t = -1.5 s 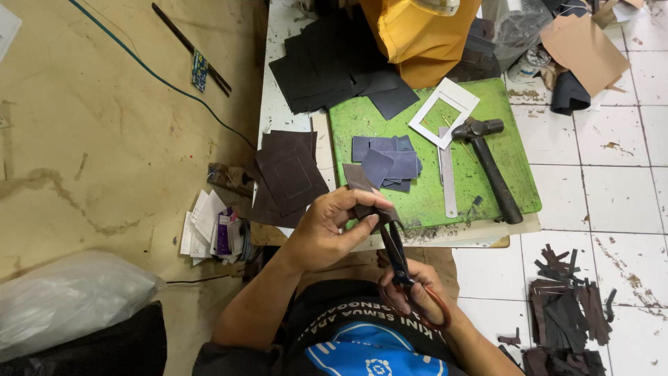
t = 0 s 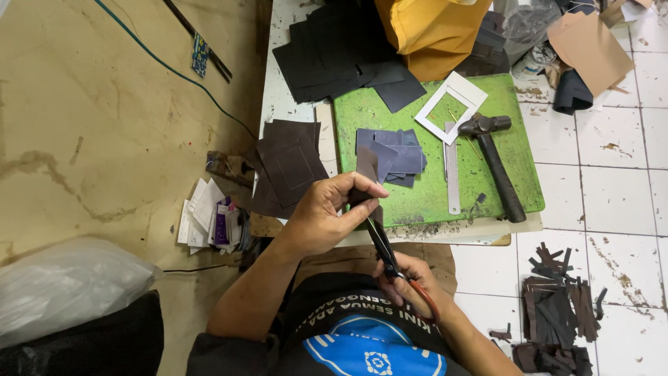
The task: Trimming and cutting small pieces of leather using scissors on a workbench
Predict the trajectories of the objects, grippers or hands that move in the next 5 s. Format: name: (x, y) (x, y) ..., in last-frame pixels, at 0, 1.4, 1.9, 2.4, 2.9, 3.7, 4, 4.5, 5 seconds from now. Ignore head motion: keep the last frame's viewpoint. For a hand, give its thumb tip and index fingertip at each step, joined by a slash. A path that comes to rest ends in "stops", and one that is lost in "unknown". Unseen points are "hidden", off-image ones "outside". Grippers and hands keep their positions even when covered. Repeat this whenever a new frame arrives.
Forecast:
red-handled scissors: (394, 270) (392, 268) (391, 269) (393, 268) (395, 264) (400, 273) (398, 274) (397, 264) (405, 264)
dark brown leather piece: (366, 188) (366, 188) (366, 189) (367, 188) (366, 179) (368, 184) (360, 177) (362, 175) (372, 169)
left hand: (378, 202)/(385, 196) (378, 204)/(386, 198) (380, 209)/(388, 203) (381, 206)/(389, 200) (377, 194)/(384, 191) (382, 199)/(389, 193) (377, 196)/(383, 188) (380, 197)/(387, 186) (389, 195)/(397, 174)
right hand: (395, 282)/(375, 278) (390, 279)/(374, 275) (389, 280)/(377, 277) (390, 277)/(377, 272) (393, 276)/(380, 272) (399, 288)/(383, 279) (396, 289)/(380, 278) (391, 275)/(381, 269) (394, 272)/(388, 268)

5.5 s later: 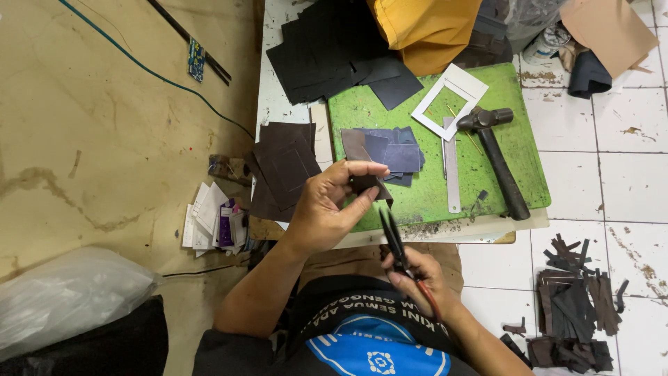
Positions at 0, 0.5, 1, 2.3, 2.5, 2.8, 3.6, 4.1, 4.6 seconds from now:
red-handled scissors: (401, 262) (399, 264) (398, 265) (394, 262) (394, 262) (392, 262) (391, 257) (391, 252) (387, 247)
dark brown leather piece: (363, 169) (392, 181) (384, 187) (360, 185) (364, 181) (359, 183) (354, 182) stops
left hand: (378, 193)/(385, 170) (374, 205)/(384, 181) (370, 215)/(382, 189) (370, 202)/(371, 175) (357, 184)/(351, 149) (367, 193)/(368, 164) (366, 196)/(369, 172) (365, 197)/(368, 182) (361, 197)/(364, 182)
right hand: (390, 274)/(387, 270) (390, 277)/(382, 271) (389, 276)/(381, 270) (384, 272)/(380, 273) (383, 271)/(380, 271) (382, 270)/(378, 269) (379, 264)/(378, 265) (379, 258)/(378, 263) (375, 252)/(372, 255)

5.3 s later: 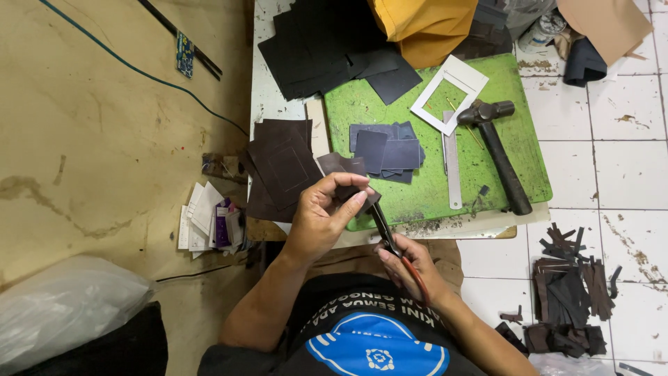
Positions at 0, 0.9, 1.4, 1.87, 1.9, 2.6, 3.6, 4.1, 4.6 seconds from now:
red-handled scissors: (390, 245) (402, 254) (403, 285) (416, 296) (417, 297) (427, 287) (415, 272) (417, 277) (421, 279)
dark brown leather piece: (350, 182) (352, 183) (381, 217) (401, 231) (404, 232) (416, 229) (412, 201) (406, 207) (412, 210)
left hand: (368, 197)/(370, 180) (371, 187)/(376, 175) (379, 235)/(393, 198) (381, 242)/(411, 212) (381, 244)/(413, 214) (389, 236)/(424, 192) (395, 206)/(408, 204) (391, 218)/(408, 205) (397, 218)/(415, 207)
right hand: (380, 252)/(374, 255) (393, 263)/(383, 260) (406, 299)/(384, 285) (419, 312)/(395, 295) (419, 314)/(395, 294) (429, 307)/(405, 289) (413, 286)/(396, 275) (420, 296)/(398, 280) (424, 294)/(400, 279)

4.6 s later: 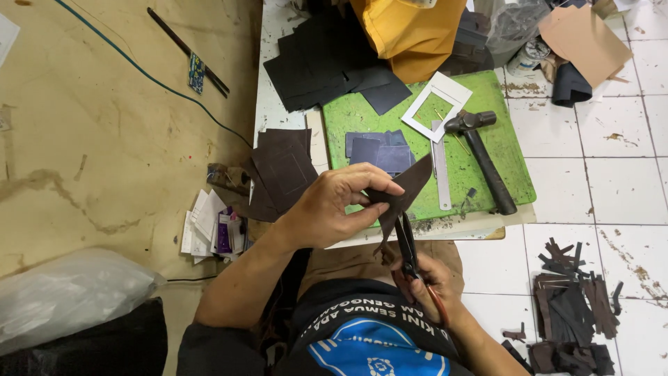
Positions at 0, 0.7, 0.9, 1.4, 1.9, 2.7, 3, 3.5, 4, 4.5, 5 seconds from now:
dark brown leather piece: (400, 197) (393, 191) (390, 192) (370, 177) (382, 193) (382, 186) (382, 186) (379, 188) (384, 189) stops
left hand: (386, 205)/(401, 194) (386, 207)/(398, 182) (383, 206)/(395, 179) (364, 191)/(372, 162) (374, 207)/(380, 180) (379, 208)/(387, 189) (381, 207)/(387, 190) (387, 208)/(384, 192) (390, 210)/(388, 195) stops
right hand: (414, 281)/(393, 270) (426, 271)/(392, 274) (423, 269)/(390, 271) (408, 269)/(390, 268) (406, 276)/(387, 272) (403, 275)/(387, 269) (401, 276)/(387, 271) (406, 273)/(388, 270) (409, 276)/(388, 270) (408, 269)/(387, 267) (407, 265)/(390, 267)

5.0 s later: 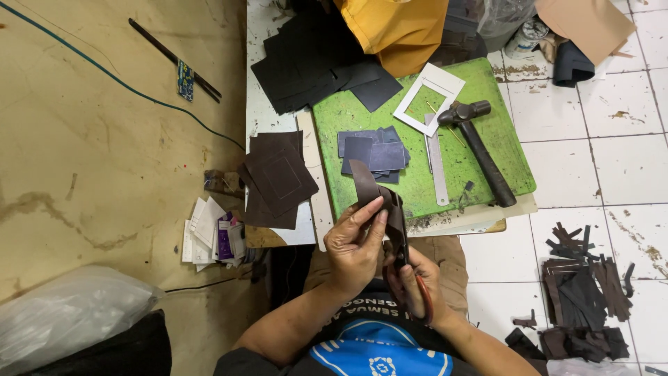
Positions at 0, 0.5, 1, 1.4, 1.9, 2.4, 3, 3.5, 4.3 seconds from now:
red-handled scissors: (403, 261) (437, 220) (437, 215) (445, 220) (451, 218) (412, 276) (411, 335) outside (413, 326)
dark brown leather piece: (377, 196) (396, 201) (390, 207) (400, 211) (407, 214) (371, 191) (372, 277) (371, 344) (380, 289)
left hand: (385, 216)/(381, 201) (393, 230)/(392, 210) (394, 241)/(398, 222) (371, 208)/(364, 168) (372, 216)/(389, 200) (361, 202)/(374, 185) (367, 286)/(378, 267) (368, 350)/(379, 334) (367, 283)/(372, 254)
right hand: (404, 267)/(388, 269) (429, 230)/(409, 226) (410, 222)/(410, 216) (412, 224)/(424, 209) (420, 224)/(431, 215) (413, 293)/(396, 278) (411, 358)/(398, 335) outside (411, 345)/(414, 334)

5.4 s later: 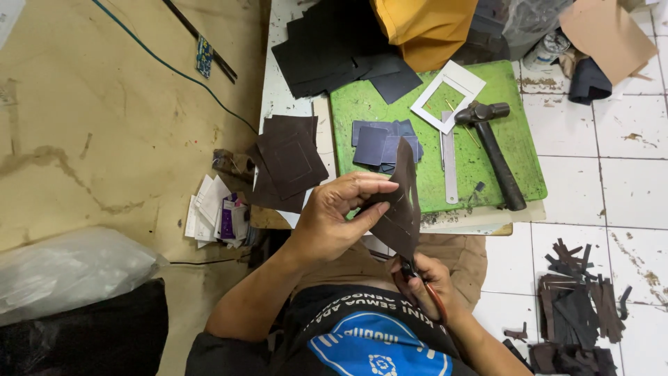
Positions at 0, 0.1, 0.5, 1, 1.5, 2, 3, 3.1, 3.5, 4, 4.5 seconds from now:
red-handled scissors: (410, 272) (410, 270) (405, 262) (404, 261) (404, 257) (404, 255) (405, 253) (410, 259) (410, 264) stops
dark brown leather piece: (398, 206) (397, 204) (401, 199) (402, 197) (403, 193) (404, 192) (396, 201) (401, 208) stops
left hand: (387, 206)/(396, 189) (388, 204)/(396, 187) (391, 203)/(394, 186) (391, 200)/(392, 184) (394, 202)/(392, 183) (393, 200)/(389, 182) (387, 191)/(395, 173) (387, 203)/(402, 161) (387, 184)/(395, 176) (385, 186)/(398, 172) (386, 191)/(399, 176)
right hand: (413, 280)/(394, 272) (410, 279)/(392, 270) (411, 275)/(386, 265) (413, 267)/(386, 261) (412, 266)/(385, 259) (407, 262)/(385, 255) (408, 254)/(383, 248) (409, 254)/(389, 256) (411, 262)/(402, 278) (404, 265)/(385, 257) (406, 270)/(388, 262)

